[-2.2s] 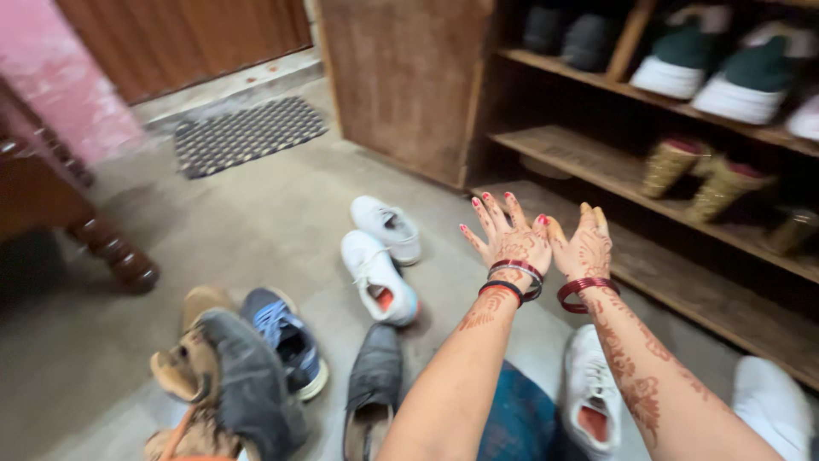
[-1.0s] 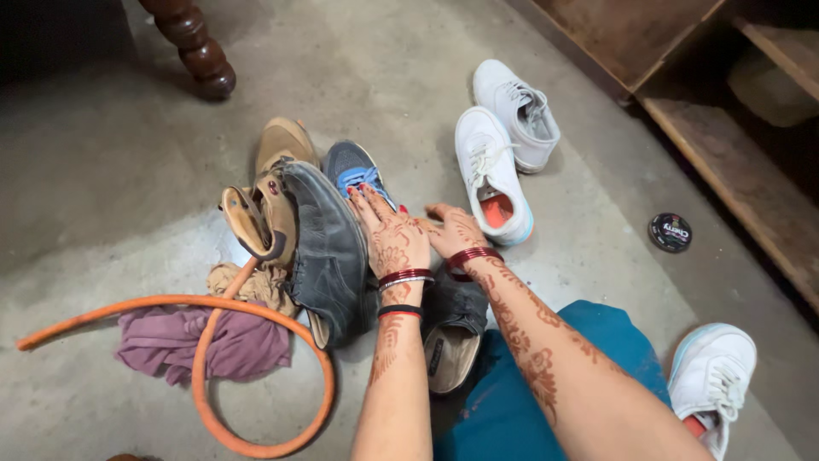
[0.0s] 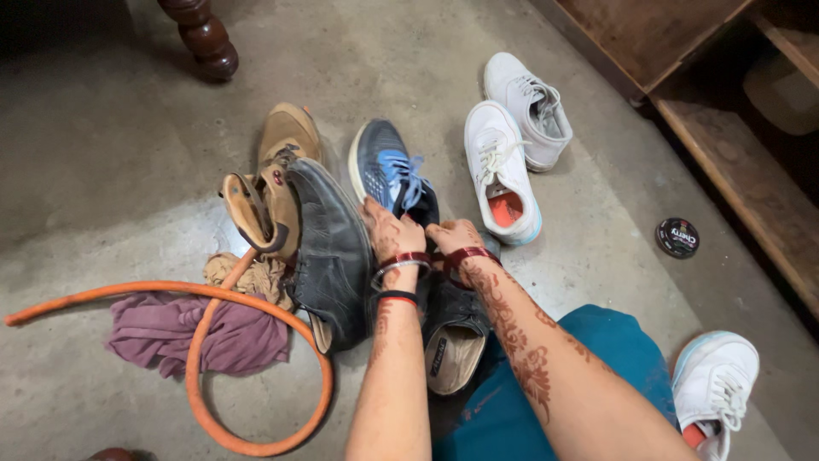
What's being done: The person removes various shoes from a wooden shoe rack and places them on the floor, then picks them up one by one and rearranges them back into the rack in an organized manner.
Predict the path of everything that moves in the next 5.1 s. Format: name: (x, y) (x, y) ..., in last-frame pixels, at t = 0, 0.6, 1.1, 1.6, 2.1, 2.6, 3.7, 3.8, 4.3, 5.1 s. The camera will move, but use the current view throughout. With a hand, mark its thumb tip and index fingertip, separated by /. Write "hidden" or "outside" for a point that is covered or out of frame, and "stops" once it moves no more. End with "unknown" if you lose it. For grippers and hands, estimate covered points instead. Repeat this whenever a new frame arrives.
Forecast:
blue sneaker: (394, 177) (422, 130) (563, 48) (743, 71) outside outside outside stops
left hand: (404, 214)/(366, 197) (435, 193)/(390, 162) (584, 129)/(535, 78) (780, 118)/(745, 68) outside outside outside outside outside outside
right hand: (430, 229)/(434, 243) (459, 200)/(472, 197) (637, 145)/(632, 137) outside outside outside outside outside outside outside

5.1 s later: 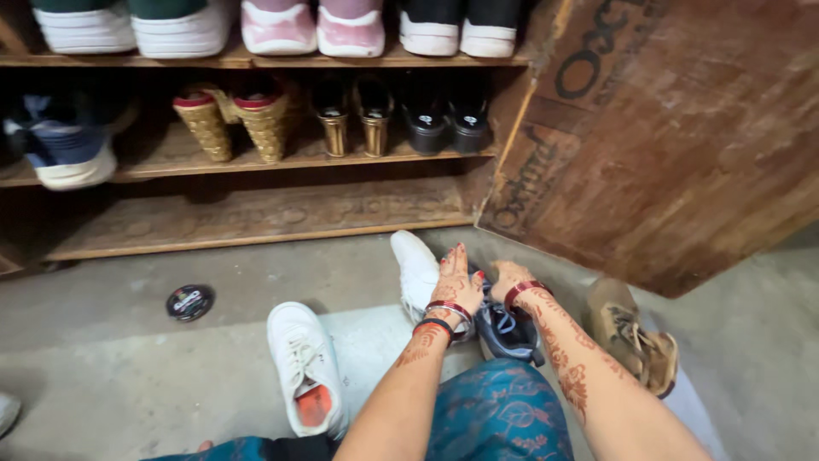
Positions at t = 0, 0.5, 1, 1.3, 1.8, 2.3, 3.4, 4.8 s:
blue sneaker: (504, 327) (484, 287) (437, 250) (374, 251) (244, 256) (135, 229) (115, 136) (143, 131)
left hand: (480, 274)/(458, 244) (484, 288)/(450, 269) (443, 245)/(400, 239) (383, 248)/(338, 241) (240, 246)/(202, 237) (90, 219)/(64, 207) (129, 177)/(57, 153) (193, 119)/(121, 79)
right hand: (489, 289)/(492, 263) (496, 274)/(500, 272) (448, 235)/(456, 230) (386, 236)/(396, 227) (243, 240)/(255, 225) (119, 274)/(147, 208) (125, 200)/(142, 145) (233, 140)/(261, 131)

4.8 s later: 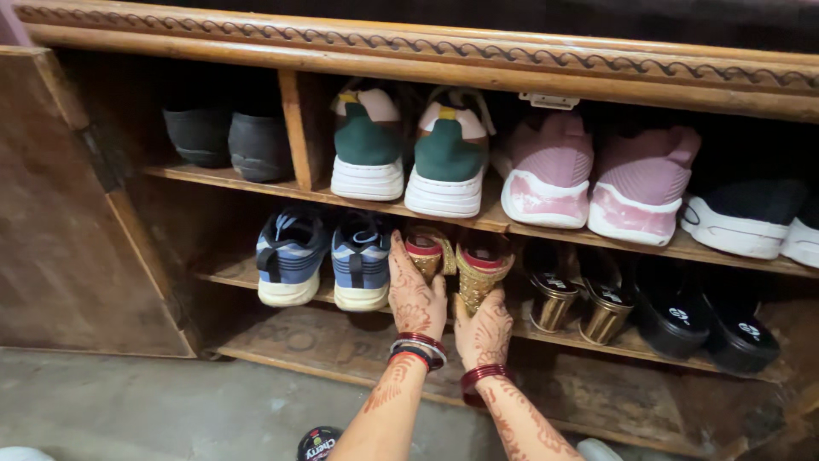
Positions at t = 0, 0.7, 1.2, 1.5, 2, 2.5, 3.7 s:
blue sneaker: (290, 256) (290, 256) (290, 256) (290, 256) (290, 256) (293, 248) (305, 244)
left hand: (439, 276)/(393, 231) (442, 272)/(403, 230) (553, 329)/(523, 283) (571, 335)/(542, 288) (494, 318)/(477, 286) (307, 277)/(236, 241) (303, 278)/(250, 244)
right hand: (458, 296)/(488, 292) (459, 301)/(488, 282) (594, 323)/(645, 307) (598, 329)/(629, 315) (539, 326)/(576, 307) (340, 312)/(364, 248) (325, 303)/(384, 267)

